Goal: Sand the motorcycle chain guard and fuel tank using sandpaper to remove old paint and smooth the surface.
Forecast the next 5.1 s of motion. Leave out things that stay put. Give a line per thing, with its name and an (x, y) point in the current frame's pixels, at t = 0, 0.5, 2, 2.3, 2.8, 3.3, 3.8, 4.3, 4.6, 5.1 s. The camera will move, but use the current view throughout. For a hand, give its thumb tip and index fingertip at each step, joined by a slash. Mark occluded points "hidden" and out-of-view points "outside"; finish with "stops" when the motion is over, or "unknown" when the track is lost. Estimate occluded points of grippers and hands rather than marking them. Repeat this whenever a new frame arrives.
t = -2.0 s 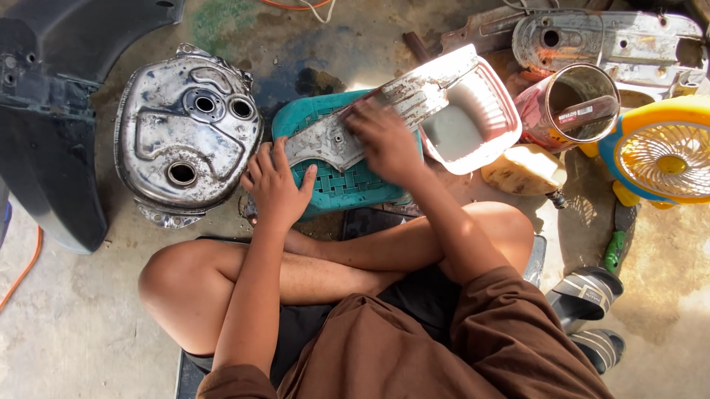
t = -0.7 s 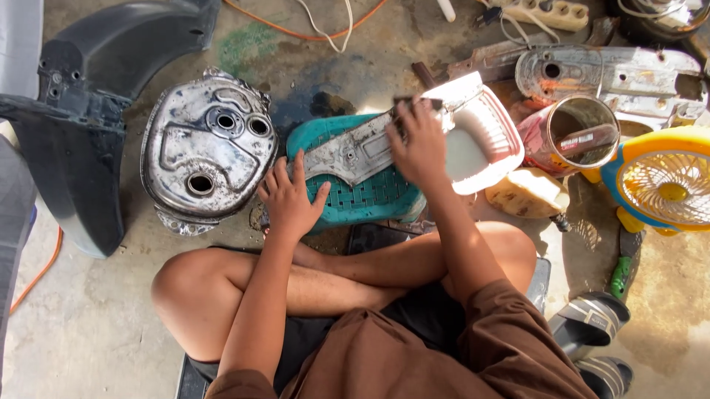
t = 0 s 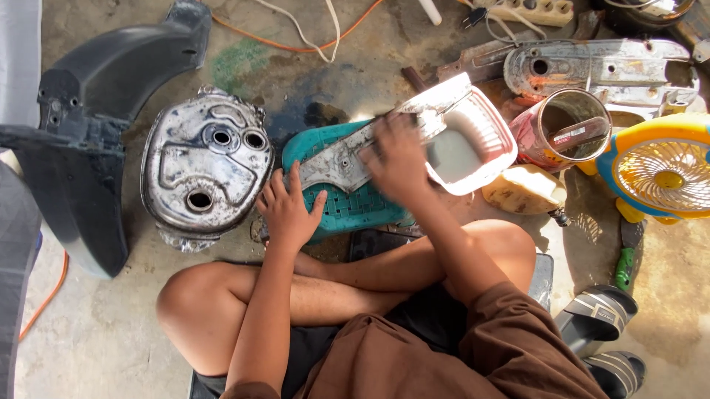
long metal chain guard: (366, 150) (370, 148) (367, 152) (366, 153) (364, 152) (372, 152) (368, 156) (367, 155) (367, 158) (370, 169)
folded dark brown sandpaper: (390, 122) (402, 114) (378, 131) (375, 131) (369, 134) (462, 101) (409, 114) (398, 118) (410, 114) (394, 124)
left hand: (323, 191)/(294, 164) (324, 193)/(295, 166) (330, 192)/(298, 181) (331, 191)/(299, 182) (330, 192)/(298, 182) (334, 195)/(298, 181) (330, 195)/(300, 181) (331, 196)/(302, 182) (332, 199)/(303, 186) (335, 211)/(310, 203)
right hand: (358, 152)/(373, 122) (377, 139)/(384, 118) (375, 152)/(364, 142) (373, 152)/(360, 141) (363, 164)/(351, 152) (459, 116)/(458, 106) (401, 133)/(394, 128) (390, 137)/(382, 134) (408, 136)/(394, 123) (396, 151)/(379, 142)

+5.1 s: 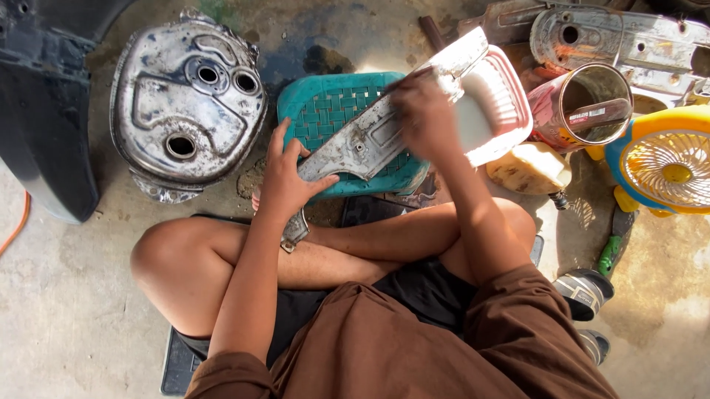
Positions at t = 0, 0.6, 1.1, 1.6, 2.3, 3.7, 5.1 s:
folded dark brown sandpaper: (410, 81) (368, 111) (376, 115) (376, 106) (370, 116) (417, 75) (365, 116)
left hand: (334, 173)/(308, 161) (338, 177)/(306, 157) (338, 175)/(307, 156) (339, 177)/(306, 156) (335, 175)/(305, 155) (335, 177)/(304, 156) (333, 171)/(313, 144)
right hand: (408, 113)/(391, 100) (367, 143)/(352, 135) (370, 140)/(364, 135) (367, 135)/(361, 126) (362, 145)/(353, 140) (404, 99)/(399, 94) (359, 141)/(353, 137)

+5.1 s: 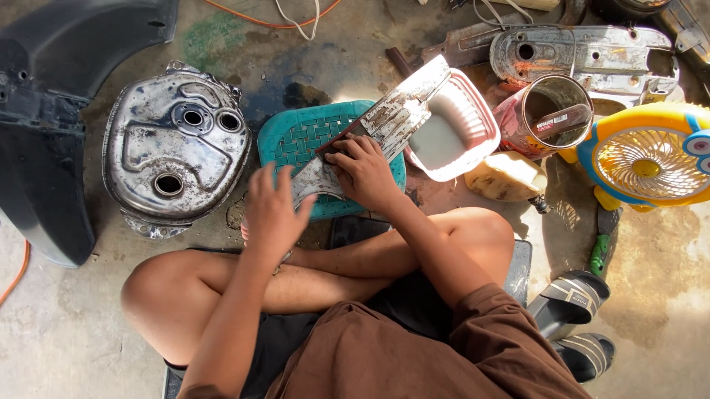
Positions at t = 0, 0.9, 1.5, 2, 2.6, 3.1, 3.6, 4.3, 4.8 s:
folded dark brown sandpaper: (338, 141) (369, 106) (369, 109) (340, 137) (352, 130) (356, 130) (351, 129) (348, 135) (356, 130)
left hand: (313, 194)/(292, 171) (288, 211)/(278, 184) stops
right hand: (335, 164)/(329, 161) (360, 130)/(358, 121) (366, 129)/(359, 122) (338, 169)/(329, 160) (344, 149)/(339, 147) (355, 153)/(347, 147) (348, 152)/(343, 147) (349, 161)/(339, 151) (349, 152)/(344, 142)

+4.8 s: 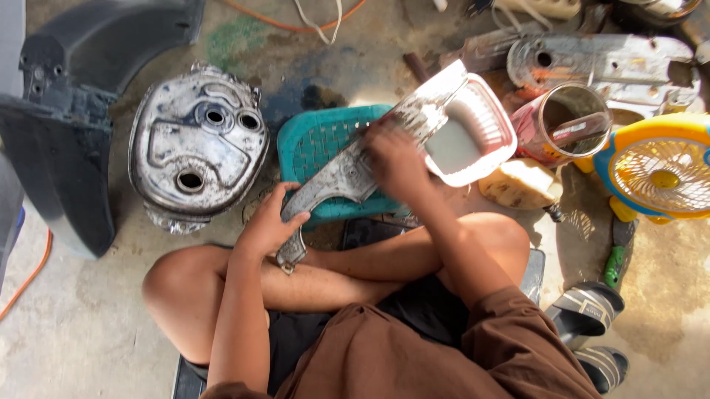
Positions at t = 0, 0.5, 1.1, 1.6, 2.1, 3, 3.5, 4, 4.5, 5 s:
folded dark brown sandpaper: (375, 133) (394, 123) (419, 108) (416, 109) (414, 111) (413, 115) (402, 118) (437, 101) (395, 130) (402, 125)
right hand: (368, 154)/(362, 144) (387, 146)/(381, 139) (419, 120)/(412, 114) (427, 113)/(412, 114) (420, 127)/(414, 119) (433, 117)/(410, 110) (415, 125)/(407, 120) (448, 99)/(435, 95) (399, 136)/(396, 137) (401, 129)/(397, 134)

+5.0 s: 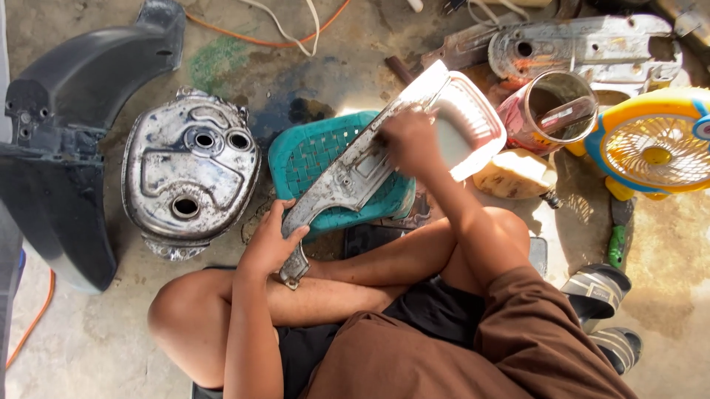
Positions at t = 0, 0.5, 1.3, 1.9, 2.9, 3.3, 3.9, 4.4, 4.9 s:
folded dark brown sandpaper: (389, 130) (402, 124) (371, 156) (381, 142) (371, 161) (386, 133) (394, 130) (389, 133) (414, 111)
right hand: (389, 133)/(385, 139) (404, 131)/(400, 126) (371, 165)/(366, 159) (380, 149)/(377, 145) (369, 171)/(364, 161) (383, 140)/(383, 135) (392, 138)/(390, 136) (377, 155)/(375, 148) (396, 136)/(395, 128)

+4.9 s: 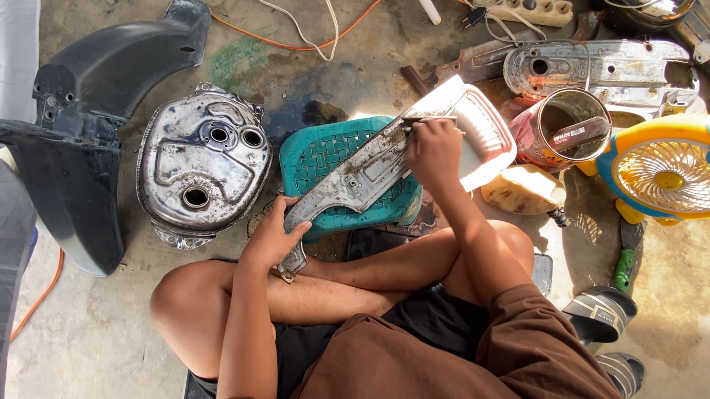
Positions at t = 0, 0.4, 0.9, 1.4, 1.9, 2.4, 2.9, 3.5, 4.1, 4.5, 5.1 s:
folded dark brown sandpaper: (427, 120) (398, 142) (413, 139) (430, 146) (436, 146) (440, 143) (449, 136) (437, 146) (433, 147) (427, 124) (416, 137)
right hand: (408, 143)/(408, 135) (395, 159)/(392, 148) (403, 155)/(401, 141) (399, 147)/(400, 138) (401, 149)/(406, 141) (402, 146)/(405, 145) (413, 137)/(417, 136) (402, 151)/(403, 144) (398, 158)/(397, 154) (417, 145)/(413, 137) (405, 158)/(401, 150)

